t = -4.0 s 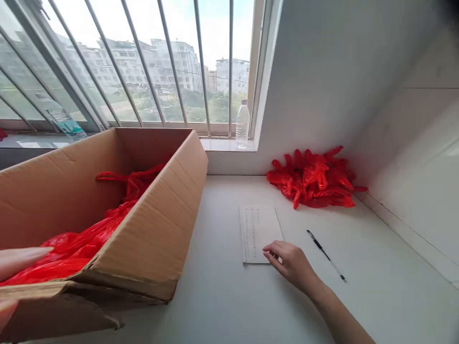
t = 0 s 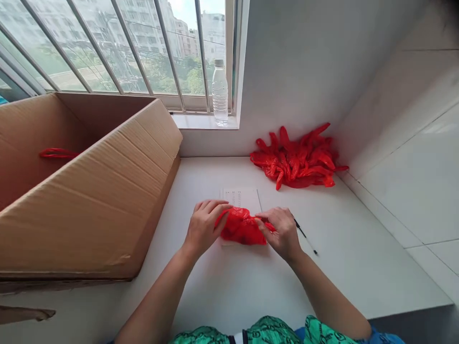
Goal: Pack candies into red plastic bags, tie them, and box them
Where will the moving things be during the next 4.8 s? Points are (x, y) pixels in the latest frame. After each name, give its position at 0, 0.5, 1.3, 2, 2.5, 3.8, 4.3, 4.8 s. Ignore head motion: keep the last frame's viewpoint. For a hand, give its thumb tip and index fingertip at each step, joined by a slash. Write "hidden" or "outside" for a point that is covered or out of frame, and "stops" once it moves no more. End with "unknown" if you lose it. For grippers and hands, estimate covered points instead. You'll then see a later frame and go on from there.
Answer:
red plastic bag: (242, 226) (240, 221) (241, 227) (253, 228) (246, 234) (248, 225) stops
yellow wrapped candy: hidden hidden hidden hidden (240, 228) (242, 210) (244, 213) (244, 216)
left hand: (226, 212)/(233, 209) (220, 207)/(222, 208) (196, 192)/(195, 186) (240, 234)/(236, 225) (231, 235)/(232, 229) (240, 217)/(239, 200) (238, 217)/(238, 207) (237, 217)/(239, 210)
right hand: (259, 218)/(257, 218) (264, 214)/(257, 211) (285, 200)/(287, 196) (261, 241)/(250, 196) (253, 233)/(250, 214) (246, 220)/(246, 207) (246, 220)/(244, 214) (247, 221)/(246, 218)

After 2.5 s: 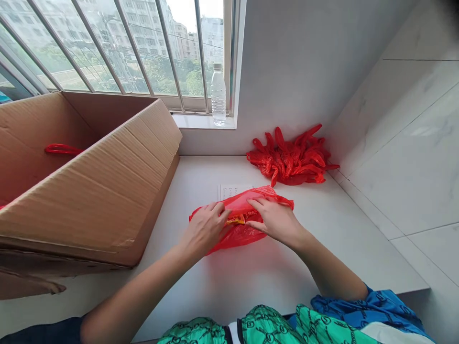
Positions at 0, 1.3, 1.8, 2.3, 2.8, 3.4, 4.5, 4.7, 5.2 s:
red plastic bag: (240, 220) (241, 207) (241, 207) (241, 207) (241, 207) (241, 207) (241, 207) (241, 207) (235, 210)
yellow wrapped candy: (236, 221) (237, 201) (239, 202) (238, 203) (237, 210) (240, 198) stops
red candy packet with white dots: hidden hidden hidden hidden hidden (233, 216) (235, 210) (235, 208) (234, 203)
left hand: (228, 227)/(229, 222) (235, 208)/(235, 193) (234, 208)/(234, 200) (233, 208)/(235, 203) (230, 205)/(238, 207) (225, 224)/(225, 211) (225, 203)/(225, 196) (225, 203)/(225, 197) (192, 210)/(189, 204)
right hand: (248, 225)/(246, 208) (241, 211)/(242, 200) (242, 211)/(240, 206) (242, 212)/(241, 210) (238, 215)/(238, 219) (246, 212)/(243, 211) (240, 212)/(238, 216) (240, 214)/(239, 218) (278, 209)/(274, 202)

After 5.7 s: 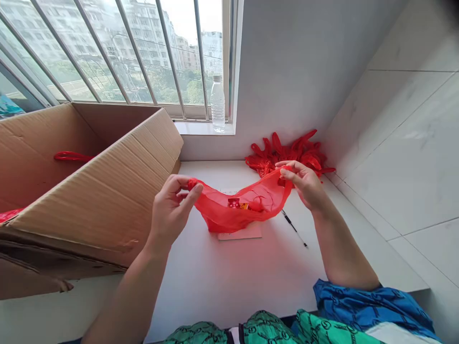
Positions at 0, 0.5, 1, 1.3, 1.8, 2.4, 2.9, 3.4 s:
red plastic bag: (238, 208) (237, 197) (243, 203) (240, 205) (236, 207) (235, 212) (234, 218) (235, 221)
left hand: (200, 188)/(197, 189) (205, 151)/(209, 149) (241, 189)/(240, 175) (233, 186)/(235, 180) (234, 188)/(240, 181) (211, 193)/(210, 187) (232, 211)/(232, 198) (234, 214)/(233, 203)
right hand: (282, 172)/(280, 173) (257, 162)/(260, 145) (246, 172)/(238, 168) (242, 186)/(240, 183) (243, 198)/(239, 198) (261, 223)/(263, 194) (232, 219)/(233, 196) (232, 223)/(231, 202)

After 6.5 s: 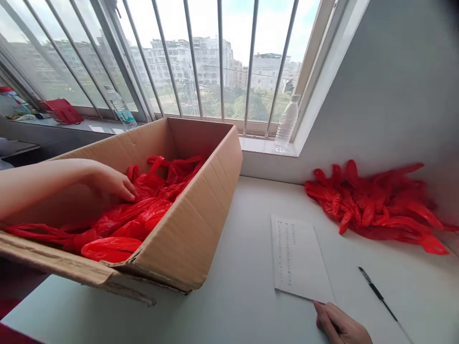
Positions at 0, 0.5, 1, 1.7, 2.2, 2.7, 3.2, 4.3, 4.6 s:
red plastic bag: hidden (344, 195) (335, 195) (315, 246) (316, 259) (356, 269) (318, 249) (325, 259) (333, 264)
dark red flowered candy packet: hidden hidden hidden hidden hidden hidden (311, 243) (340, 228) (328, 232)

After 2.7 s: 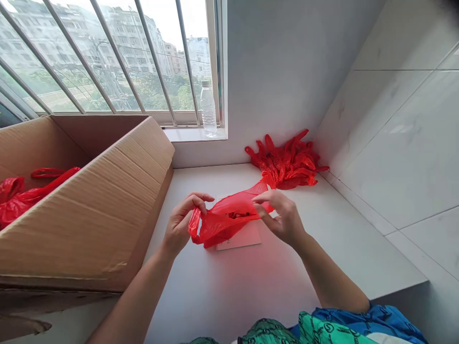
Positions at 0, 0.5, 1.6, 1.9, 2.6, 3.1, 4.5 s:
dark red flowered candy packet: hidden (238, 213) (246, 193) (232, 199) (231, 197) (229, 200) (230, 226)
left hand: (199, 209)/(203, 218) (226, 221)/(217, 231) (222, 216)/(222, 203) (229, 199)/(226, 205) (219, 191)/(220, 202) (230, 206)/(230, 203) (230, 202)/(231, 201)
right hand: (259, 205)/(256, 201) (247, 233)/(239, 203) (247, 193)/(244, 191) (241, 194)/(234, 198) (241, 191)/(233, 196) (239, 192)/(233, 198) (240, 204)/(229, 202)

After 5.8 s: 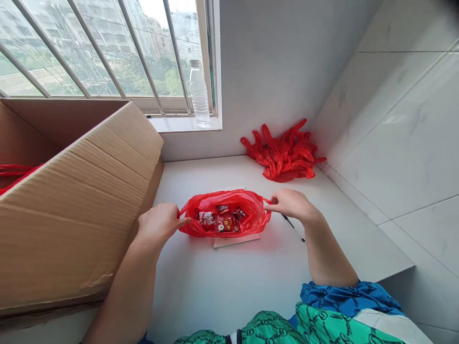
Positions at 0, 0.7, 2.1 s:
red plastic bag: (224, 215) (227, 216) (228, 223)
left hand: (186, 220)/(175, 226) (191, 156)/(181, 136) (234, 199)/(233, 189)
right hand: (266, 206)/(277, 212) (256, 167)/(254, 150) (231, 196)/(230, 194)

